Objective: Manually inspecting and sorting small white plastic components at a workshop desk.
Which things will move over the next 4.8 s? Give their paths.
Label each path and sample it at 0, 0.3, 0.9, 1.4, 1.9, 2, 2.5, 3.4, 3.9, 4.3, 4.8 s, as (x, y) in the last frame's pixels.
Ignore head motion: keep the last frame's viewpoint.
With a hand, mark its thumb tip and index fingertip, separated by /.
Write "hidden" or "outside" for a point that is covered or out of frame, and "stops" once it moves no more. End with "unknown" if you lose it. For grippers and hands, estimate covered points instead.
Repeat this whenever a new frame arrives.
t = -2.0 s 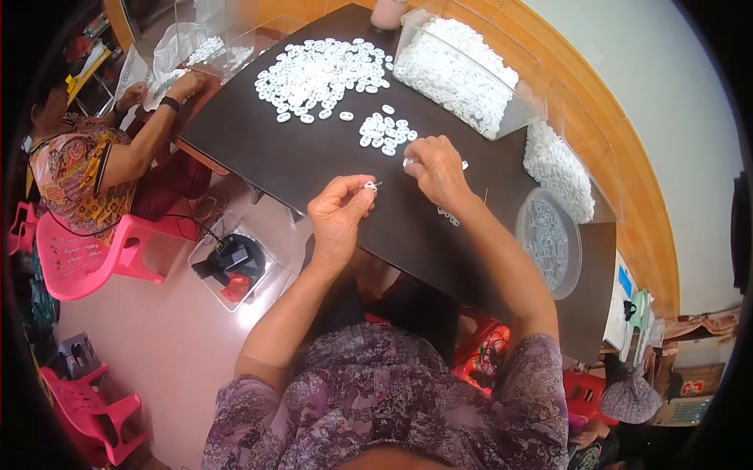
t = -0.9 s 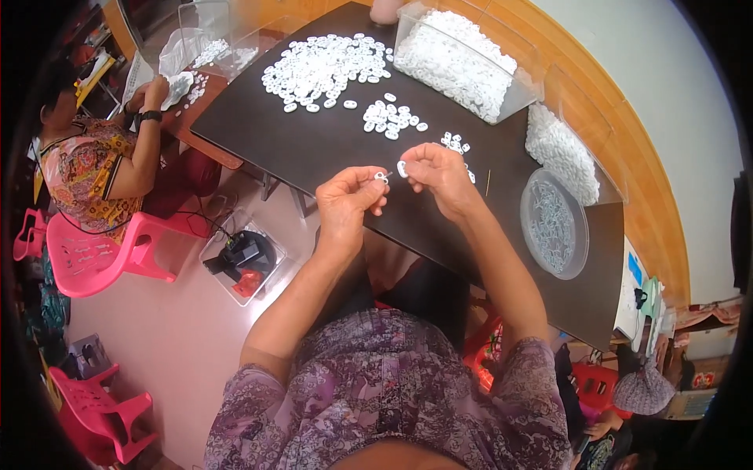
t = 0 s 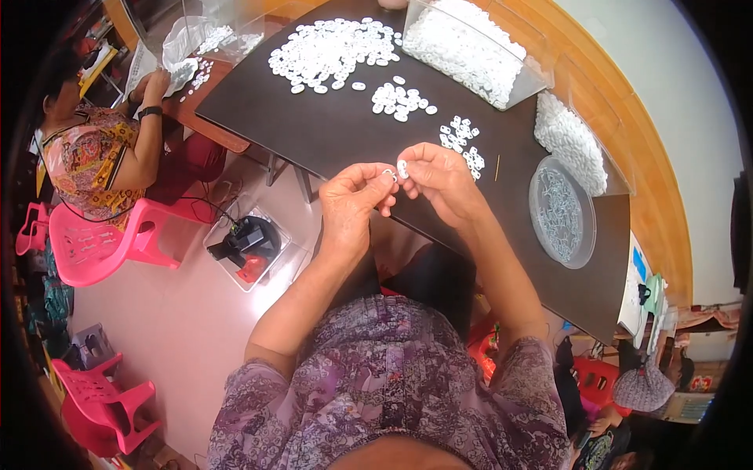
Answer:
white rectangular plastic insert with metal spring: (388, 174) (386, 176) (388, 178) (390, 179) (392, 180) (392, 177) (395, 177) (384, 181) (383, 188) (382, 196) (389, 197)
white oval plastic shell: (402, 168) (399, 169) (397, 170) (396, 174) (395, 177) (395, 174) (400, 180) (387, 184) (387, 190) (386, 198) (391, 197)
right hand: (410, 164)/(401, 162) (406, 162)/(399, 158) (406, 168)/(400, 162) (409, 175)/(401, 167) (407, 177)/(402, 167) (404, 181)/(400, 169) (398, 191)/(401, 171) (384, 193)/(394, 173) (381, 199)/(393, 182) (379, 201)/(392, 190) (387, 196)/(398, 189)

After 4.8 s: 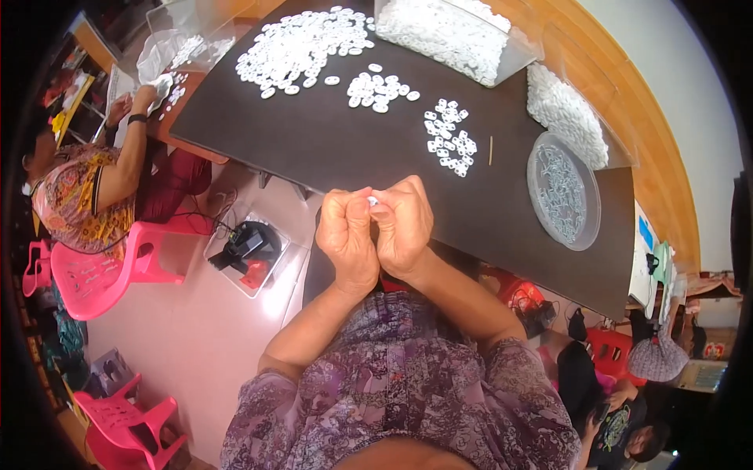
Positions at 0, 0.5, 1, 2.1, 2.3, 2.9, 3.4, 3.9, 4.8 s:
white rectangular plastic insert with metal spring: (372, 201) (541, 109) hidden hidden hidden hidden hidden hidden hidden
white oval plastic shell: (374, 201) (541, 109) hidden hidden hidden hidden hidden hidden hidden
left hand: (360, 197)/(367, 200) (370, 174)/(370, 159) (399, 146)/(401, 137) (414, 165)/(413, 165) (406, 167)/(405, 167) (413, 170)/(413, 168) (412, 173)/(412, 172) stops
right hand: (369, 200)/(379, 192) (551, 119)/(550, 114) (561, 115)/(562, 107) (426, 171)/(424, 167) (419, 175)/(419, 176) (542, 175)/(544, 177) (536, 175)/(541, 178) stops

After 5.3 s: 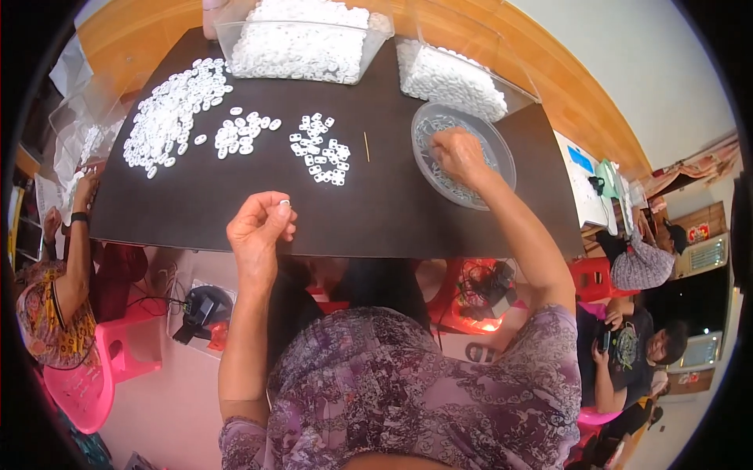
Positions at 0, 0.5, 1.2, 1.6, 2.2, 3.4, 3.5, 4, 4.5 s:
white rectangular plastic insert: (285, 203) (286, 203) (283, 202) (285, 204) (293, 202) (289, 221) (288, 223) (282, 223) (274, 219)
small metal spring: hidden hidden hidden hidden (375, 165) (300, 216) (296, 217) (291, 217) (282, 217)
left hand: (286, 203)/(286, 199) (287, 202)/(287, 200) (283, 201)/(285, 199) (286, 204)/(286, 199) (292, 204)/(296, 196) (291, 224)/(295, 215) (291, 225)/(293, 218) (283, 225)/(284, 213) (275, 223)/(277, 211)
right hand: (439, 148)/(437, 146) (432, 152)/(435, 154) (436, 149)/(434, 145) (429, 152)/(432, 154) (385, 170)/(384, 161) (306, 221)/(302, 208) (303, 222)/(298, 210) (295, 220)/(292, 209) (288, 216)/(284, 209)

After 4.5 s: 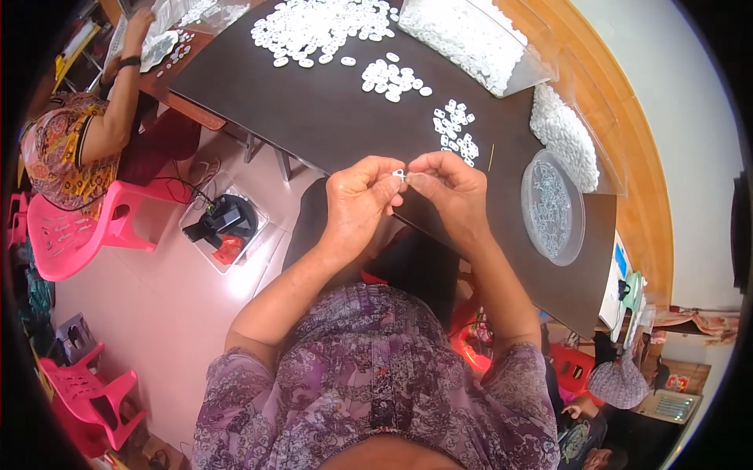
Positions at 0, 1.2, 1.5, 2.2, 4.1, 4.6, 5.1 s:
white rectangular plastic insert: (398, 174) (397, 155) (392, 151) (402, 170) (398, 176) (399, 176) (402, 171)
small metal spring: (407, 176) (405, 155) (400, 151) (409, 170) hidden hidden hidden
white oval plastic shell: (426, 90) (427, 94) (421, 126) (419, 165) (406, 174) (407, 175) (411, 179)
left hand: (398, 177)/(402, 167) (399, 158)/(400, 150) (391, 154)/(395, 146) (402, 172)/(407, 165) (400, 179)/(406, 169) (401, 180)/(406, 164) (399, 173)/(403, 163)
right hand: (414, 178)/(413, 170) (431, 97)/(436, 94) (426, 130)/(435, 124) (422, 169)/(421, 160) (417, 177)/(415, 166) (421, 177)/(414, 169) (406, 193)/(411, 174)

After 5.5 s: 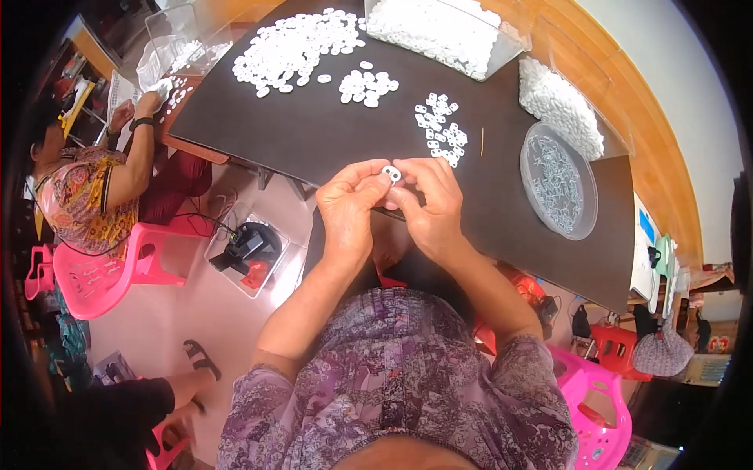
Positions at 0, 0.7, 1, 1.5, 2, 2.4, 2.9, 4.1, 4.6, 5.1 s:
white rectangular plastic insert: (388, 172) (382, 181) (377, 182) (373, 196) (372, 191) (405, 167) hidden hidden hidden hidden
white oval plastic shell: (394, 175) (387, 183) (381, 186) (377, 198) (376, 193) (405, 167) hidden hidden hidden hidden
left hand: (384, 174)/(388, 164) (378, 186)/(382, 167) (368, 184)/(374, 173) (363, 199)/(369, 184) (363, 188)/(369, 186) (372, 176)/(373, 155) (347, 139)/(347, 131) (351, 133)/(348, 125) (411, 118)/(418, 112) (407, 116)/(408, 114)
right hand: (394, 190)/(398, 168) (383, 198)/(393, 174) (376, 199)/(386, 176) (373, 206)/(382, 183) (370, 198)/(381, 182) (419, 173)/(423, 160) (598, 79)/(598, 74) (536, 158)/(539, 160) (548, 164)/(547, 159) (555, 168)/(554, 165)

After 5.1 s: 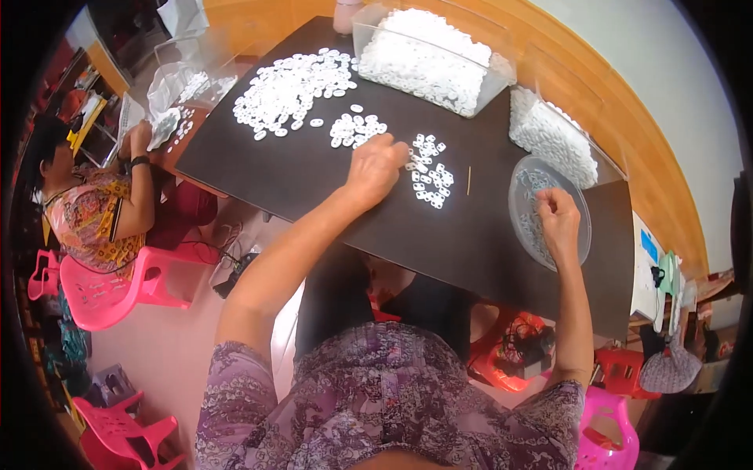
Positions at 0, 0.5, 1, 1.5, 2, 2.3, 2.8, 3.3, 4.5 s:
white rectangular plastic insert: (408, 160) (409, 182) (391, 200) (385, 210) (367, 208) (363, 207) (348, 198) (347, 199) (333, 202)
small metal spring: hidden (450, 189) (400, 204) (392, 210) (375, 209) (370, 206) (356, 197) (356, 198) (340, 199)
white oval plastic shell: (360, 146) (360, 146) (360, 146) (360, 146) (360, 146) (360, 146) (360, 146) (366, 152) (367, 180)
left hand: (396, 157)/(397, 156) (409, 180)/(410, 183) (391, 198)/(394, 201) (389, 210)/(392, 212) (365, 207)/(371, 205) (361, 206)/(366, 203) (346, 199)/(350, 194) (346, 199)/(349, 195) (331, 200)/(334, 197)
right hand: (544, 201)/(543, 198) (460, 198)/(459, 190) (407, 207)/(407, 195) (397, 211)/(397, 202) (383, 209)/(381, 204) (377, 209)/(377, 205) (377, 149)/(375, 142) (374, 156)/(376, 152) (369, 181)/(377, 177)

